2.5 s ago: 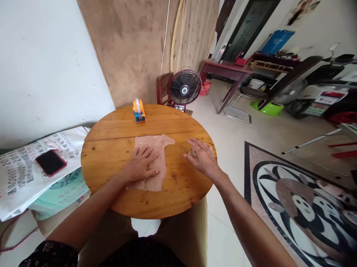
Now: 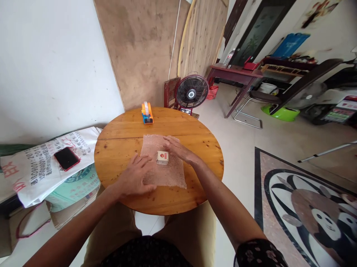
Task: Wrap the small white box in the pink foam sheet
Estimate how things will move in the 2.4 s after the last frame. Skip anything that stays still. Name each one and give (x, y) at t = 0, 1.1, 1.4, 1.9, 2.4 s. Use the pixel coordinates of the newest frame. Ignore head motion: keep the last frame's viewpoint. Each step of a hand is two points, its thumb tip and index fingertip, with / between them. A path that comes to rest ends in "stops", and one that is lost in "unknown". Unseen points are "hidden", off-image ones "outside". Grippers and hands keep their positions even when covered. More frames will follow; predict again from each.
pink foam sheet: (163, 162) (165, 150) (163, 149) (158, 149) (159, 148)
left hand: (153, 184)/(156, 163) (159, 151)/(159, 153) (159, 150)/(159, 153) (145, 156)/(140, 155) (153, 153)/(148, 156)
right hand: (165, 142)/(160, 136) (168, 149)/(164, 144) (169, 150)/(164, 150) (162, 160)/(160, 156) (162, 158)/(157, 154)

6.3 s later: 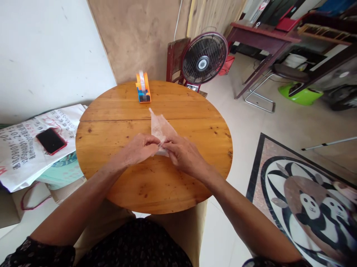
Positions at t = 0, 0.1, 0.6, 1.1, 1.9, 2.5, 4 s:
pink foam sheet: (162, 135) (165, 133) (169, 137) (166, 135) (164, 136) (162, 134) (162, 131)
right hand: (170, 150)/(160, 150) (172, 147)/(162, 149) (177, 139)/(188, 124) (174, 137)/(177, 131) (171, 144)/(175, 145) (165, 135)/(169, 131) (171, 104)/(168, 102)

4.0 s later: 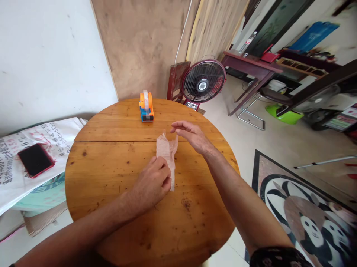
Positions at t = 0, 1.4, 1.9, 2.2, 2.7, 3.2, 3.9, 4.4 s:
pink foam sheet: (166, 159) (170, 160) (170, 160) (170, 161) (171, 163) (172, 164) (170, 158) (170, 159)
right hand: (176, 130)/(172, 126) (169, 133)/(172, 137) (181, 135)/(182, 138) (175, 150)/(170, 151) (171, 152)/(168, 152) (159, 147)/(161, 138) (169, 127)/(170, 129) (166, 138)/(173, 141)

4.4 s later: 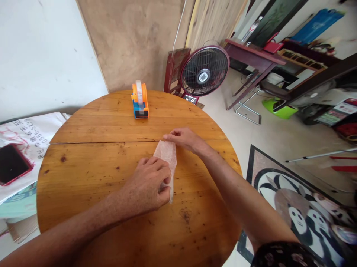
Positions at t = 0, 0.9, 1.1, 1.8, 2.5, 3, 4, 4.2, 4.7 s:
right hand: (162, 137)/(170, 141) (165, 140)/(161, 134) (168, 144)/(158, 138) (166, 141)/(162, 141) (161, 138)/(161, 141) (170, 130)/(173, 132) (166, 140)/(165, 133) (166, 142)/(165, 135) (164, 143)/(166, 135)

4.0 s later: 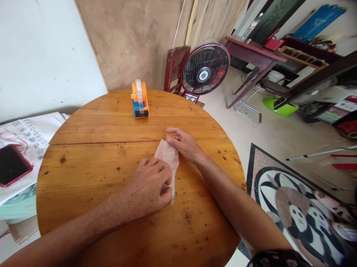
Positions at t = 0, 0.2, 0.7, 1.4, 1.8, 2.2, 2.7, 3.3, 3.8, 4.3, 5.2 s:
pink foam sheet: (168, 161) (168, 161) (167, 163) (166, 164) (164, 179) (163, 188) (161, 191) (161, 196) (161, 197) (162, 190) (160, 194)
small white box with red print: hidden hidden hidden hidden hidden hidden hidden hidden (161, 203) (162, 193) (159, 196)
left hand: (164, 185)/(167, 187) (164, 185)/(167, 187) (162, 184)/(165, 183) (164, 183)/(171, 176) (162, 181)/(157, 167) (165, 182)/(162, 177) (150, 197)/(162, 182) (153, 189)/(165, 178) (164, 193)/(162, 192) (166, 205)/(171, 178) (164, 208)/(167, 181)
right hand: (167, 140)/(165, 133) (166, 142)/(166, 135) (164, 143)/(166, 134) (166, 142)/(168, 133) (168, 168)/(168, 150) (167, 187)/(166, 168) (166, 196)/(165, 175) (169, 207)/(164, 199) (163, 209)/(176, 163) (165, 195)/(174, 158) (172, 179)/(167, 170)

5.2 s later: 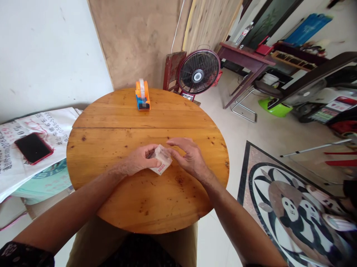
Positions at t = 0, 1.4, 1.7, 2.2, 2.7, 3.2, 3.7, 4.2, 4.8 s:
pink foam sheet: (161, 159) (159, 160) (160, 160) (159, 160) (160, 159) (152, 158) (152, 158) (156, 157) (155, 154)
small white box with red print: (160, 161) (158, 161) (159, 161) (158, 161) (160, 161) (153, 161) (153, 160) (157, 158) (157, 154)
left hand: (164, 166)/(166, 152) (152, 168)/(164, 150) (154, 166)/(165, 148) (157, 167)/(164, 151) (162, 160)/(162, 153) (157, 158)/(158, 158) (153, 155)/(156, 156) (154, 157)/(156, 154) (152, 150)/(152, 138)
right hand: (169, 148)/(166, 143) (178, 135)/(176, 144) (181, 138)/(178, 146) (177, 141)/(175, 148) (166, 151)/(163, 155) (161, 157)/(156, 156) (160, 157)/(155, 154) (168, 163)/(169, 143) (156, 162)/(158, 139)

